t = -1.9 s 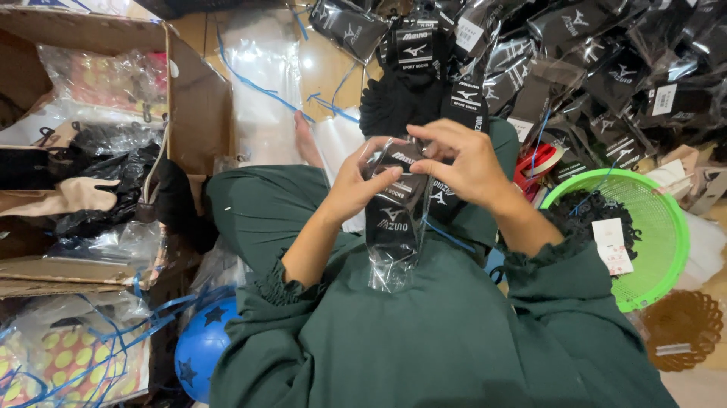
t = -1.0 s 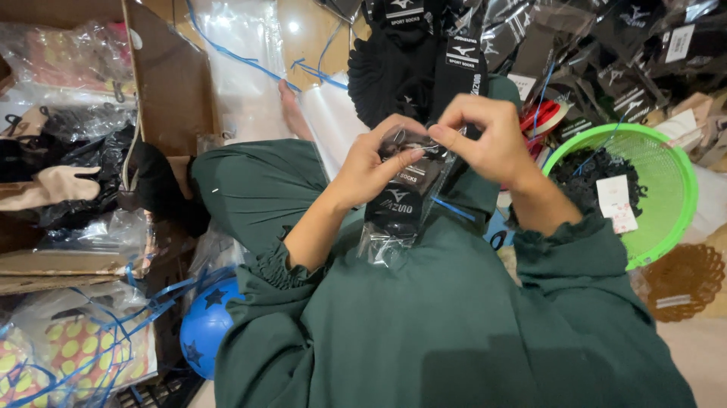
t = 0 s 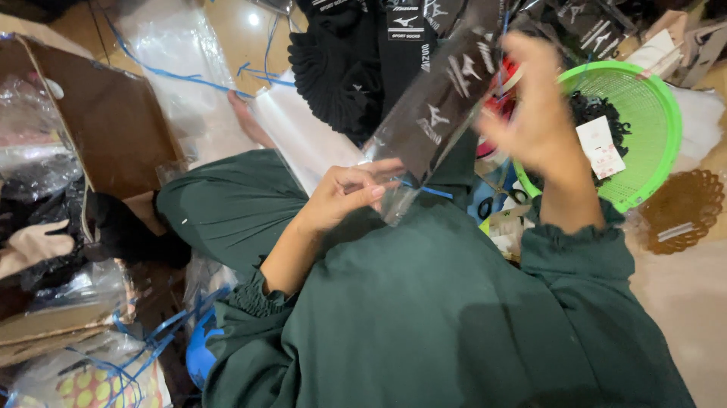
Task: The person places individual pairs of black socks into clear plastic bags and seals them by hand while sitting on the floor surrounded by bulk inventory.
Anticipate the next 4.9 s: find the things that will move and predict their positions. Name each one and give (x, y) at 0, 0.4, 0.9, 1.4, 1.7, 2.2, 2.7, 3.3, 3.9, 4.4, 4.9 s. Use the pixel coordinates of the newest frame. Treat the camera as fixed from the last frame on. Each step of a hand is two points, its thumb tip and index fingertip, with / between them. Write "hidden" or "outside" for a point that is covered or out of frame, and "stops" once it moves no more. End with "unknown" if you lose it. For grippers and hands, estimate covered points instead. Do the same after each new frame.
black socks in clear bag: (437, 113) (430, 128) (404, 153) (407, 152) (408, 147) (422, 145) hidden hidden hidden hidden hidden
clear plastic bag: hidden hidden hidden hidden hidden hidden hidden (316, 130) (315, 135) (310, 137) (300, 125)
left hand: (382, 194)/(377, 206) (416, 175)/(372, 95) (355, 125)/(372, 126) (355, 126)/(371, 127) (357, 118)/(381, 122) (379, 143)/(405, 135) (321, 119)/(311, 95) (310, 150)/(281, 125) (283, 142)/(282, 145) (273, 147)/(276, 157) (286, 146)/(288, 153)
right hand: (488, 115)/(491, 55) (473, 128)/(466, 95) (472, 103)/(472, 98) (504, 106)/(504, 103) (492, 117)/(489, 118) (462, 129)/(479, 89) (554, 44)/(553, 57) (491, 168)/(496, 176) (483, 175)/(495, 177) (413, 116)/(422, 115) (403, 136)/(378, 130)

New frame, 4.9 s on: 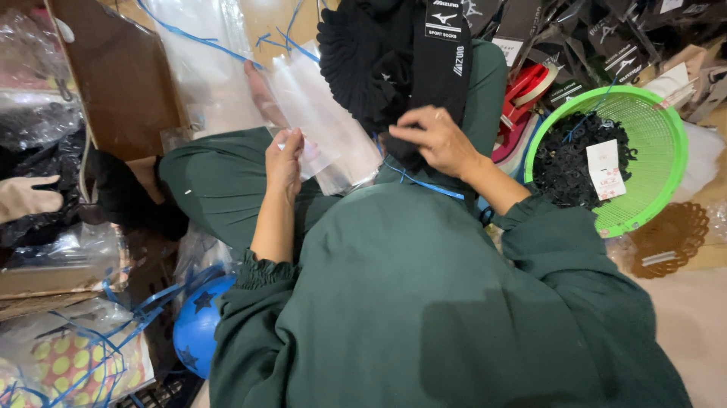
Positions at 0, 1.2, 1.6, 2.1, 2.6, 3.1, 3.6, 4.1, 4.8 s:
pair of black socks: (438, 74) (431, 81) (397, 93) (348, 151) (324, 152) (301, 94) (306, 178) (322, 203) (332, 219)
clear plastic bag: (312, 113) (326, 120) (286, 78) (302, 60) (341, 72) (321, 58) (387, 148) (351, 189) (357, 199)
left hand: (295, 132)/(296, 140) (304, 118)/(313, 120) (254, 77)/(262, 82) (256, 67)/(268, 73) (302, 104)/(340, 56) (317, 109)/(333, 89) (299, 103)/(364, 98) (344, 121)/(345, 104) (374, 136)/(370, 119)
right hand: (418, 140)/(395, 131) (439, 78)/(464, 59) (421, 123)/(438, 115) (394, 151)/(379, 115) (376, 149)/(373, 136) (364, 152)/(324, 128) (401, 190)/(406, 214) (362, 166)/(344, 120) (383, 117)/(389, 123)

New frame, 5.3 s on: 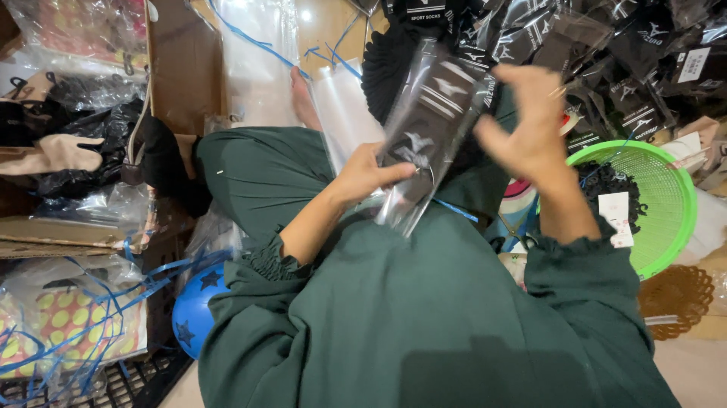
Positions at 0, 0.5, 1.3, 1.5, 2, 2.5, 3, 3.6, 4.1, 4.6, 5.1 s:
pair of black socks: (432, 119) (449, 161) (435, 143) (437, 142) (445, 147) (426, 160) hidden hidden hidden hidden hidden
clear plastic bag: (427, 134) (452, 150) (435, 136) (438, 134) (444, 141) (429, 149) hidden hidden hidden hidden hidden
pair of black socks: (479, 74) (479, 74) (479, 74) (479, 74) (479, 74) (479, 74) (479, 74) (471, 88) (476, 101) (473, 104) (386, 137)
clear plastic bag: hidden hidden hidden hidden hidden hidden (352, 129) (353, 128) (350, 126) (381, 89) (311, 51)
left hand: (408, 171)/(407, 167) (420, 129)/(438, 111) (390, 101)/(409, 108) (387, 101)/(407, 108) (407, 121)/(430, 120) (397, 141)/(407, 143) (351, 152)/(330, 128) (316, 125)/(314, 128) (340, 143)/(341, 142) (343, 82)/(347, 89) (295, 46)/(298, 50)
right hand: (484, 127)/(483, 87) (485, 122)/(482, 110) (531, 144)/(538, 149) (541, 146)/(537, 145) (538, 160)/(526, 160) (446, 161)/(458, 154) (462, 166)/(427, 141) (489, 104)/(488, 110) (483, 116)/(492, 128) (481, 122)/(498, 110) (442, 164)/(436, 129)

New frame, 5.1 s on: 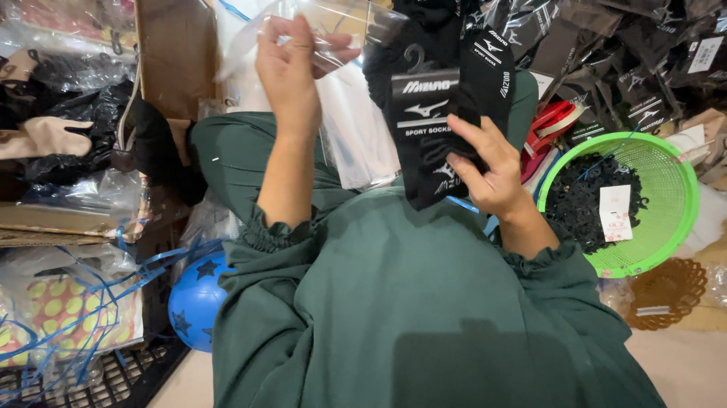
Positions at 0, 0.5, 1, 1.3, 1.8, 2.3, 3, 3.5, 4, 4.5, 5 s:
pair of black socks: (429, 134) (406, 100) (378, 57) (382, 60) (392, 112) (405, 149) (417, 124) (465, 159) (430, 148) (432, 152) (437, 156)
clear plastic bag: (318, 34) (408, 60) (379, 46) (379, 66) (394, 123) (399, 165) (417, 138) (470, 147) (433, 141) (433, 144) (439, 146)
left hand: (302, 27)/(304, 32) (363, 75)/(403, 49) (358, 93)/(399, 54) (378, 92)/(423, 85) (352, 80)/(375, 80) (408, 130)/(413, 107) (415, 149)/(419, 150) (456, 117)/(478, 96) (398, 101)/(422, 104) (398, 104)/(422, 107) (401, 117)/(425, 116)
right hand: (450, 156)/(446, 120) (414, 120)/(429, 78) (404, 151)/(381, 104) (393, 146)/(379, 96) (395, 187)/(384, 186) (427, 80)/(423, 70) (469, 160)/(438, 130) (520, 111)/(513, 103) (521, 140)/(534, 136) (530, 132)/(534, 133) (528, 142)/(521, 143)

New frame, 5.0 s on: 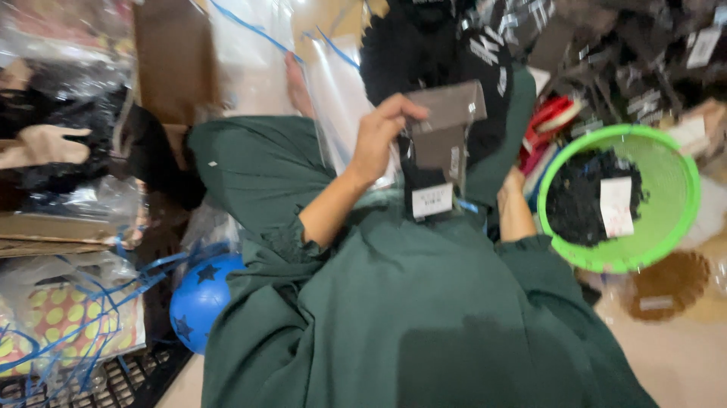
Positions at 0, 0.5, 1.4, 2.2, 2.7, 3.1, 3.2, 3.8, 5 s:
pair of black socks: (437, 156) (450, 165) hidden hidden hidden hidden hidden hidden hidden
clear plastic bag: (440, 147) (454, 156) hidden hidden hidden hidden hidden hidden hidden
pair of black socks: (488, 74) (488, 74) (482, 79) (480, 59) (537, 38) (483, 62) (486, 60) (484, 57) (580, 45)
left hand: (401, 118)/(425, 116) (440, 135)/(448, 127) (328, 92)/(312, 80) unknown
right hand: (529, 140)/(522, 140) (459, 142)/(493, 90) (473, 136)/(456, 124) (461, 130)/(446, 115) (567, 68)/(576, 57) (468, 123)/(457, 112) (454, 131)/(454, 108) (456, 112)/(457, 99) (593, 65)/(608, 40)

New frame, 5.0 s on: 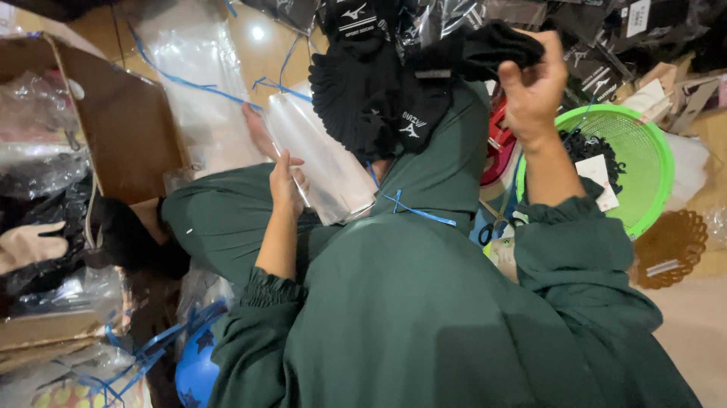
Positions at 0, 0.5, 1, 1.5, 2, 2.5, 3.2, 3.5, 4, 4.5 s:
pair of black socks: (488, 51) (444, 98) (435, 105) (379, 155) (364, 168) (357, 142) (339, 99) (326, 109) (395, 158) (362, 204)
clear plastic bag: (320, 156) (320, 149) (325, 132) (297, 78) (349, 106) (320, 111) (335, 90) (326, 102) (407, 176) (362, 219)
left hand: (281, 153)/(297, 161) (318, 161)/(321, 163) (318, 133)/(325, 128) (263, 85)/(273, 96) (312, 115)/(346, 74) (312, 119)/(254, 112) (325, 109)/(251, 123) (312, 112)/(334, 86) (314, 124)/(371, 113) (353, 148)/(350, 128)
right hand: (501, 68)/(512, 42) (462, 115)/(464, 106) (440, 111)/(459, 97) (407, 172)/(385, 142) (388, 177)/(379, 126) (373, 159)/(365, 117) (363, 153)/(335, 121) (357, 165)/(326, 136) (401, 252)/(440, 277) (368, 173)/(356, 132)

